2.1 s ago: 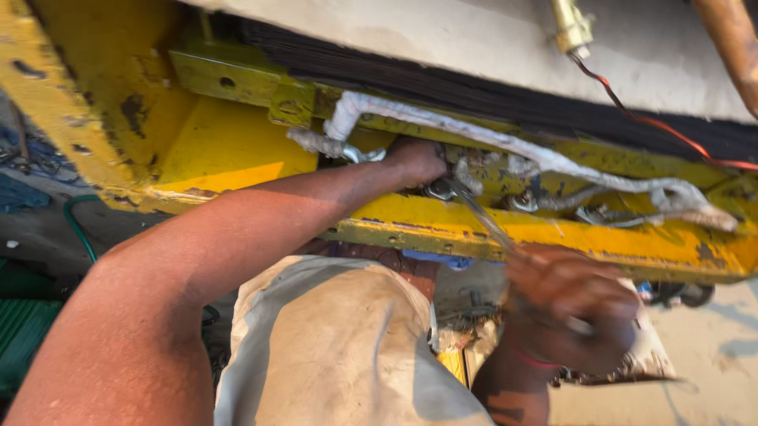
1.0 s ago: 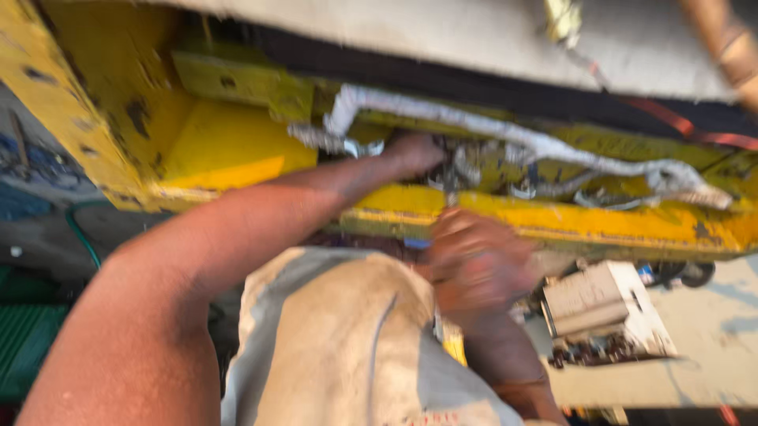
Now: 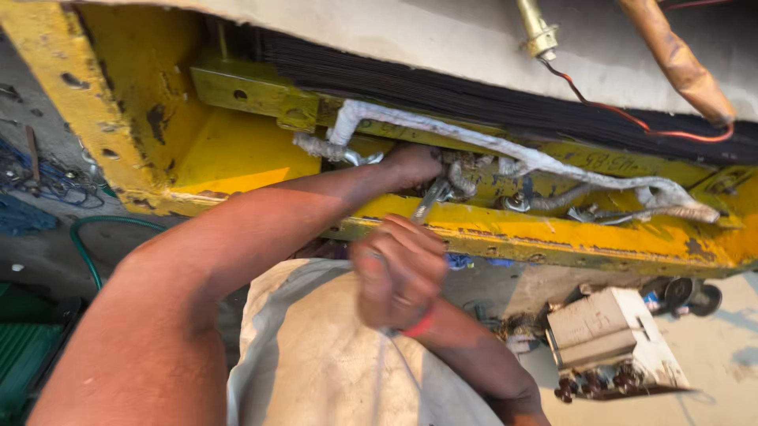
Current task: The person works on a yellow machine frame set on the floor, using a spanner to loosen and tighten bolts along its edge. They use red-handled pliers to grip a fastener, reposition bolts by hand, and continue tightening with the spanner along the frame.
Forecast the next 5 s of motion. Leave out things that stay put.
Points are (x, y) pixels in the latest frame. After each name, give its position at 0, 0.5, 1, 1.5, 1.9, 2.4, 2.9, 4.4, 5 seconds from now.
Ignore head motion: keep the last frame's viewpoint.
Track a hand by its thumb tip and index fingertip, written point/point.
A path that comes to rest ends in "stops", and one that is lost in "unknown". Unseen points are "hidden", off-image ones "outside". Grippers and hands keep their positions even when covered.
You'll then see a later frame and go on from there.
long silver ring spanner: (417, 220) (537, 242) (354, 206) (362, 191) (367, 199) (369, 214) (370, 194) (388, 208) (375, 203)
left hand: (451, 165)/(444, 146) (477, 237)/(456, 222) (323, 232)/(327, 220) (338, 195)/(325, 196) (374, 212)/(343, 204) (330, 227)/(326, 217) (354, 151)/(335, 156) (347, 230)/(318, 226) (342, 201)/(329, 194)
right hand: (378, 253)/(372, 257) (712, 256)/(661, 286) (455, 191)/(431, 169) (473, 187)/(435, 164) (453, 193)/(438, 182) (458, 199)/(437, 191) (459, 195)/(431, 184) (461, 196)/(437, 182) (459, 195)/(439, 188)

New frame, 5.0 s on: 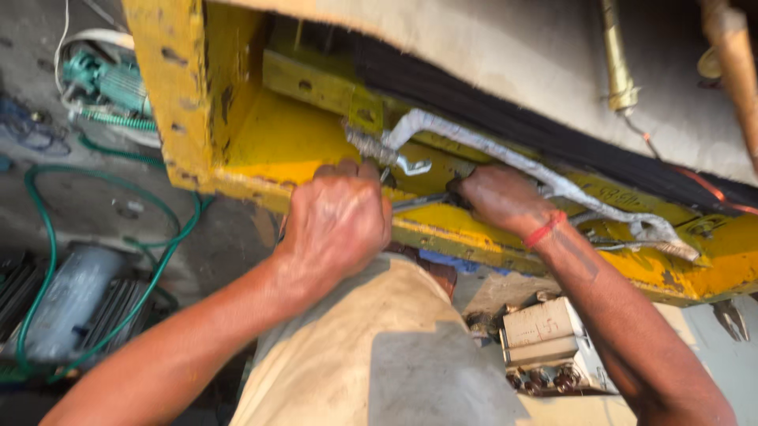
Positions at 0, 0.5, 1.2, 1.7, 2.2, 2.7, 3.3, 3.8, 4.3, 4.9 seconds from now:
long silver ring spanner: (399, 206) (392, 194) (399, 189) (399, 168) (393, 143) (396, 169) (403, 178) (393, 157) (363, 136) (391, 105)
left hand: (383, 205)/(371, 196) (365, 156)/(367, 102) (383, 151)/(382, 81) (384, 112)/(335, 31) (325, 125)/(301, 117) (359, 163)/(345, 148) (373, 162)/(364, 150) (321, 63)/(264, 24) (313, 57)/outside (382, 81)/(345, 58)
right hand: (472, 206)/(453, 197) (472, 200)/(461, 192) (475, 197)/(459, 186) (472, 191)/(455, 180) (465, 183)/(452, 169) (478, 186)/(454, 171) (477, 188)/(467, 181) (471, 170)/(462, 162) (435, 155)/(424, 144) (451, 142)/(438, 120)

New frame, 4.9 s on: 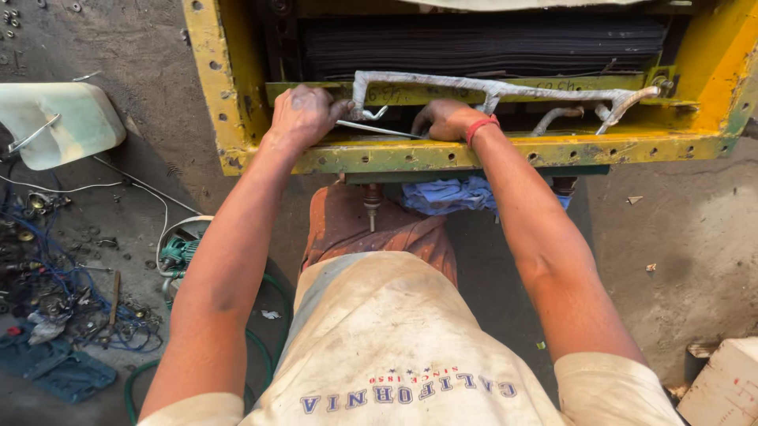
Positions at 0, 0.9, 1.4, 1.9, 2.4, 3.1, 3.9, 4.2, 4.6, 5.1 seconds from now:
long silver ring spanner: (367, 128) (339, 92) (223, 93) (247, 121) (207, 69) (259, 62) (266, 5) outside outside outside
left hand: (349, 104)/(323, 107) (337, 185)/(320, 193) (288, 131)/(293, 160) (286, 152)/(292, 174) (277, 114)/(285, 139) (286, 78)/(283, 93) (292, 69)/(285, 91) (294, 65)/(288, 87) (290, 63)/(286, 84) (282, 65)/(279, 85)
right hand: (425, 139)/(410, 132) (494, 165)/(501, 160) (441, 141)/(460, 149) (449, 146)/(462, 143) (464, 144)/(476, 147) (431, 121)/(431, 113) (431, 116)/(434, 110) (437, 117)/(438, 113) (444, 111)/(427, 109) (445, 108)/(424, 109)

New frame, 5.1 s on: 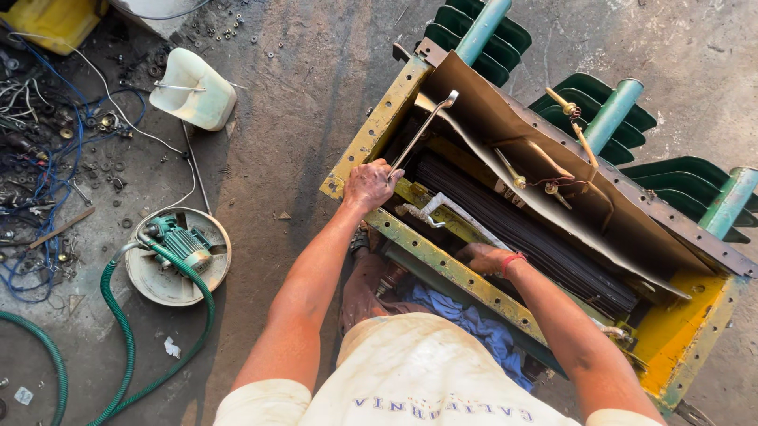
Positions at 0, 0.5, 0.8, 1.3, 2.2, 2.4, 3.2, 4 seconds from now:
right hand: (472, 269)/(455, 261) (458, 263)/(453, 256) (459, 262)/(455, 255) (462, 263)/(458, 257) (456, 267)/(460, 269) stops

